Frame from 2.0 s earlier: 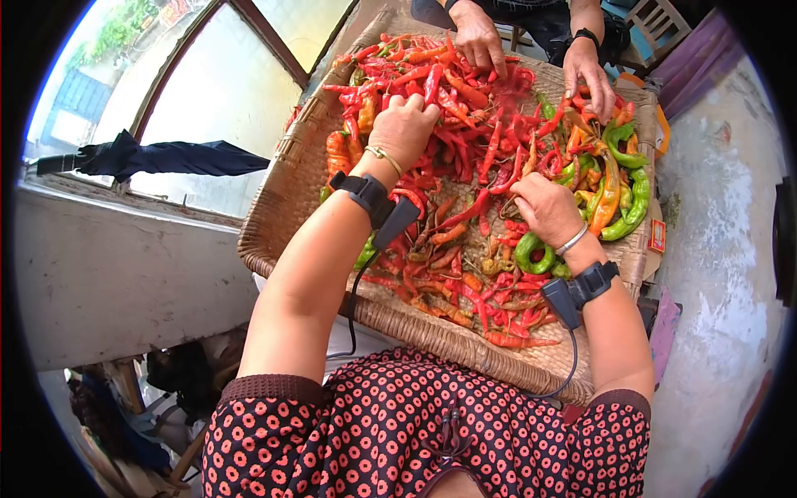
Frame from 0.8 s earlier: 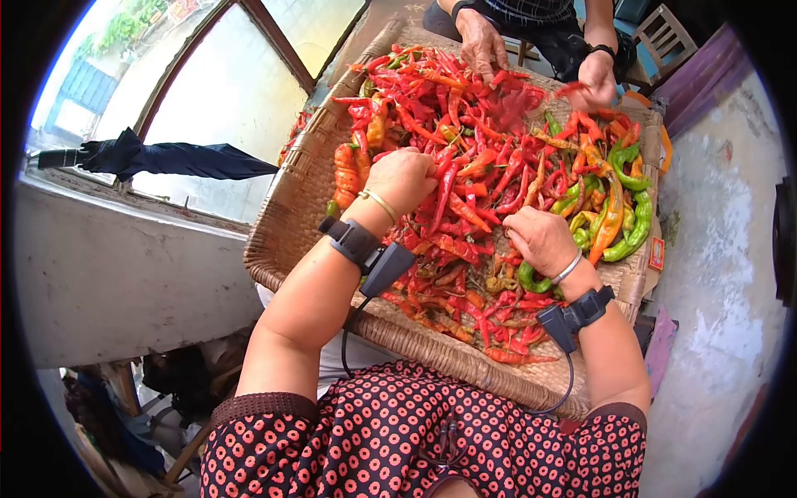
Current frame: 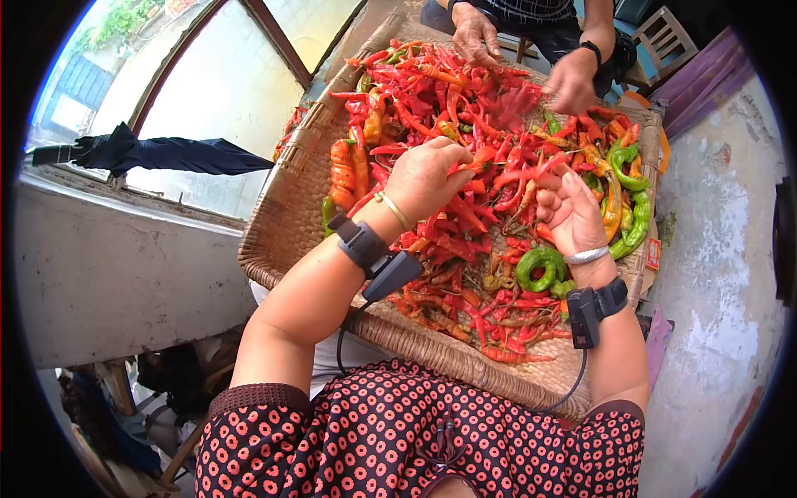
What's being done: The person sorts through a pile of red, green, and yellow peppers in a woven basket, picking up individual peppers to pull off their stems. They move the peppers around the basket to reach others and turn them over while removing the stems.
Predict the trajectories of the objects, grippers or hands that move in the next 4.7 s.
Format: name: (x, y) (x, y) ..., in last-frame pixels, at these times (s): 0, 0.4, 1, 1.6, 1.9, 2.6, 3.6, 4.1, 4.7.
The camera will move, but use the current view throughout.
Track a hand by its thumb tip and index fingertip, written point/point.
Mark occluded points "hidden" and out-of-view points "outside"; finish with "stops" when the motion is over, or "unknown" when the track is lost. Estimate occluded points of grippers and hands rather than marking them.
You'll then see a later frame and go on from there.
tapered orange-red pepper: (478, 159) (482, 158) (544, 173) (546, 187) (546, 187) (546, 187) hidden hidden hidden
red pepper with green stem: hidden hidden hidden hidden (500, 237) (512, 207) hidden hidden hidden
left hand: (466, 177)/(469, 163) (473, 169)/(465, 160) (484, 191)/(486, 175) (469, 202)/(479, 186) (457, 210)/(464, 199) (514, 195)/(519, 187) (497, 223)/(508, 208) (458, 248)/(459, 242) (448, 226)/(441, 219)
right hand: (571, 173)/(554, 164) (531, 198)/(514, 197) (558, 176)/(544, 165) (512, 229)/(507, 201) (512, 245)/(508, 229) (506, 224)/(500, 213) (528, 196)/(517, 190) (529, 195)/(532, 167) (497, 235)/(495, 214)

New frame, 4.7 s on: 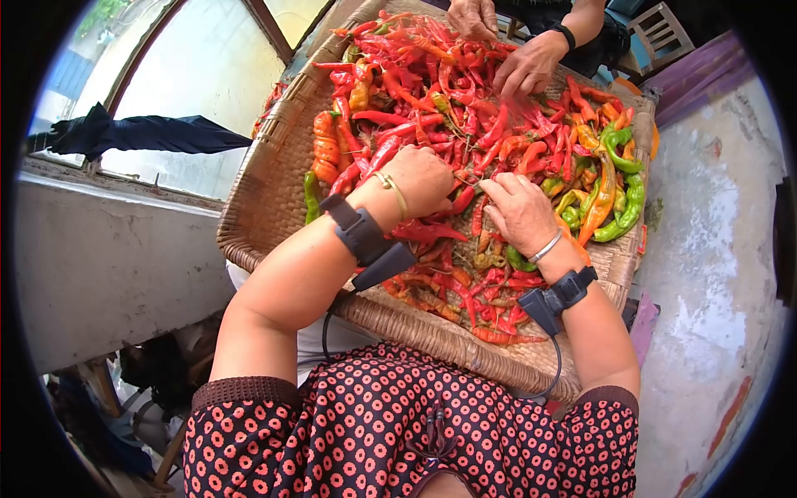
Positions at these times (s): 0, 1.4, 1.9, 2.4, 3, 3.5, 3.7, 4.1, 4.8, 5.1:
short red pepper: hidden hidden hidden hidden hidden (493, 184) (525, 169) hidden hidden hidden
slender red pepper: hidden hidden hidden hidden hidden hidden hidden (446, 138) (491, 178) (495, 179)
left hand: (438, 201)/(430, 194) (459, 132)/(459, 127) (469, 163)/(464, 154) (429, 181)/(430, 178) (445, 171)/(446, 170) (466, 160)/(463, 152) (423, 144)/(419, 126) (433, 148)/(438, 130) (500, 221)/(497, 202) (498, 216)/(510, 194)
right hand: (490, 211)/(487, 189) (485, 168)/(487, 167) (465, 222)/(470, 220) (465, 199)/(462, 194) (486, 236)/(488, 235) (502, 205)/(499, 202) (544, 175)/(553, 151) (517, 192)/(516, 179) (508, 184)/(496, 187) (508, 197)/(499, 169)

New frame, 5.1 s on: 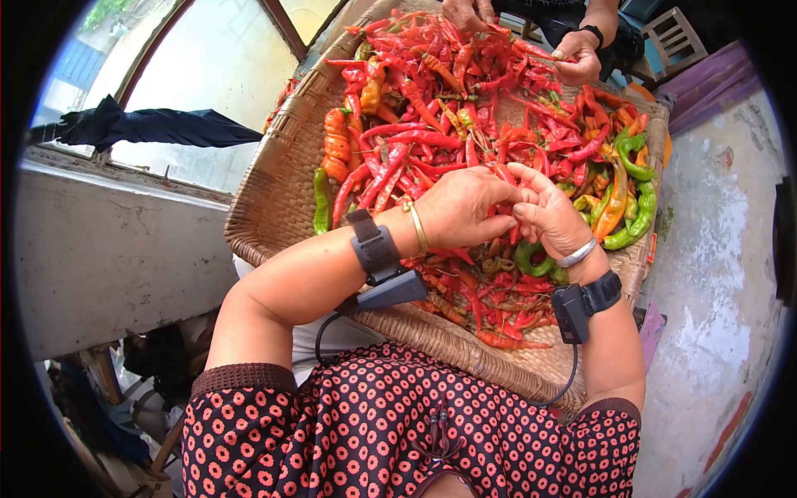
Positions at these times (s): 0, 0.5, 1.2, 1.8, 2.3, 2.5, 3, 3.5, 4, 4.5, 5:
long wrinkled red pepper: (484, 235) (484, 235) (484, 235) (484, 235) (478, 234) (506, 197) (536, 148) (536, 148) (536, 148) hidden hidden
smooth long red pepper: hidden hidden hidden hidden hidden hidden hidden (442, 147) (502, 180) (528, 138) (528, 138)
slender red pepper: (506, 182) (504, 210) hidden hidden hidden hidden hidden hidden hidden hidden hidden
left hand: (508, 219)/(521, 197) (438, 176)/(437, 165) (459, 146)/(452, 143) (469, 200)/(461, 185) (448, 152)/(450, 131) (442, 150)/(441, 139) (448, 135)/(445, 124) (424, 150)/(423, 144) (487, 202)/(480, 188) (423, 266)/(459, 221) (455, 198)/(453, 183)
right hand: (518, 200)/(510, 171) (534, 193)/(534, 172) (529, 191)/(529, 199) (508, 224)/(499, 210) (489, 236)/(496, 230) (507, 209)/(504, 206) (561, 168)/(556, 149) (500, 218)/(492, 205) (507, 191)/(496, 188) (554, 166)/(538, 159) (530, 187)/(517, 180)

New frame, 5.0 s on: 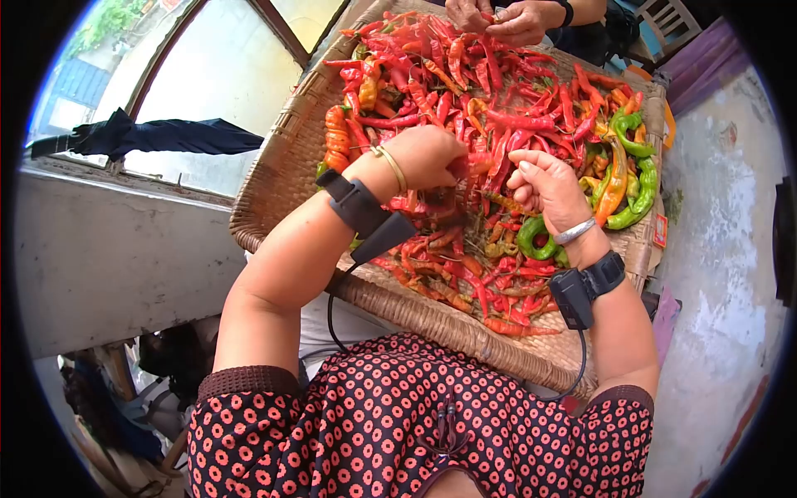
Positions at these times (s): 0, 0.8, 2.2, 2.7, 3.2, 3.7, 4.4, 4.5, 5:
pointed red pepper: hidden hidden (546, 117) (560, 106) (560, 106) hidden hidden hidden hidden
left hand: (451, 179)/(449, 165) (488, 154)/(477, 152) (482, 137)/(488, 105) (478, 100)/(480, 96) (466, 165)/(457, 157) (482, 151)/(500, 108) (459, 181)/(466, 173) (459, 179)/(465, 173) (466, 150)/(458, 147)
right hand: (524, 162)/(511, 158) (493, 179)/(487, 169) (549, 136)/(542, 145) (570, 127)/(568, 117) (500, 195)/(508, 188) (536, 143)/(535, 131) (507, 185)/(498, 164) (506, 191)/(496, 178) (506, 182)/(501, 172)

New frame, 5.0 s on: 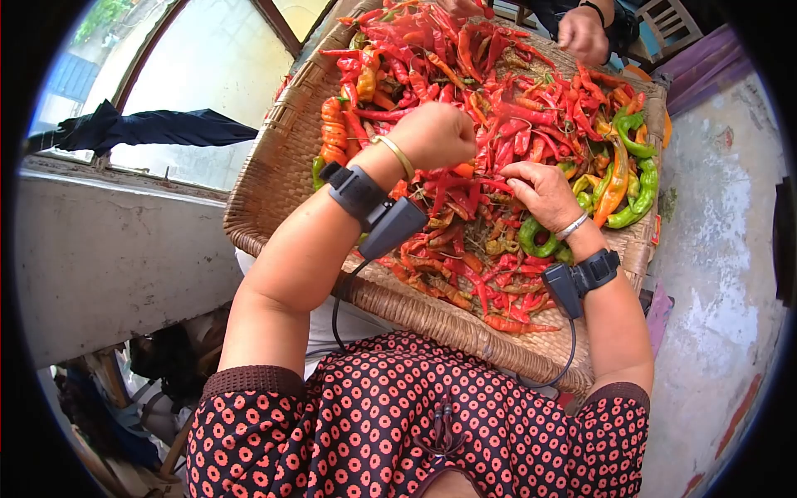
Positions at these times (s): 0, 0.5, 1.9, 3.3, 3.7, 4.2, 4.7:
plump orange-red pepper: (462, 169) (464, 162) (525, 156) stops
left hand: (471, 150)/(462, 146) (451, 163)/(458, 150) (480, 193)/(456, 176) (407, 246)/(418, 234) (394, 193)/(368, 176) (398, 159)/(408, 145) (412, 176)/(417, 166)
right hand: (510, 183)/(505, 173) (494, 216)/(490, 195) (503, 241)/(510, 225) (484, 253)/(480, 246) (474, 235)/(458, 208) (482, 231)/(461, 209) (473, 229)/(471, 225)

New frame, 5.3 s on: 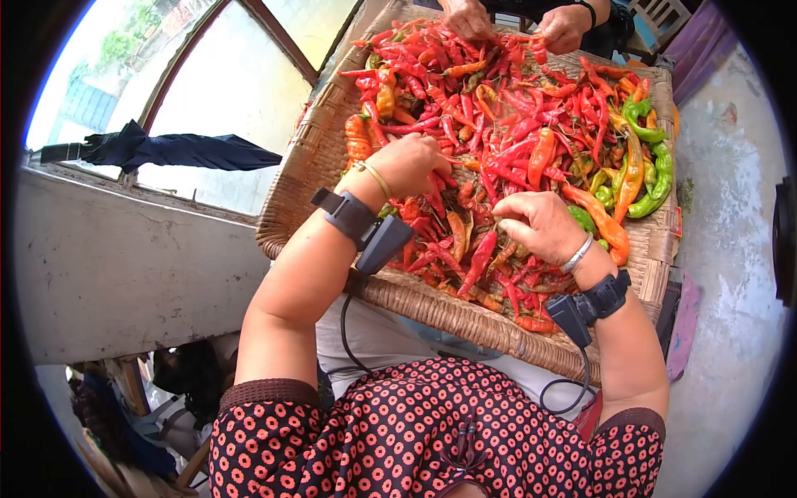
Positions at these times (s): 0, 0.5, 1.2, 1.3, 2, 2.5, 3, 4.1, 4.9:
thin red pepper: hidden (443, 170) (493, 186) (494, 188) hidden hidden hidden hidden hidden
left hand: (427, 181)/(443, 168) (430, 174)/(439, 166) (492, 176)/(498, 171) (492, 181)/(500, 171) (433, 150)/(437, 133) (434, 177)/(442, 174) (422, 141)/(421, 129) (433, 117)/(441, 110) (456, 154)/(467, 154)
right hand: (506, 224)/(500, 214) (502, 218)/(498, 211) (494, 195)/(488, 186) (500, 191)/(492, 189) (490, 256)/(476, 238) (484, 238)/(477, 226) (509, 208)/(503, 200) (518, 230)/(517, 218) (519, 225)/(520, 216)

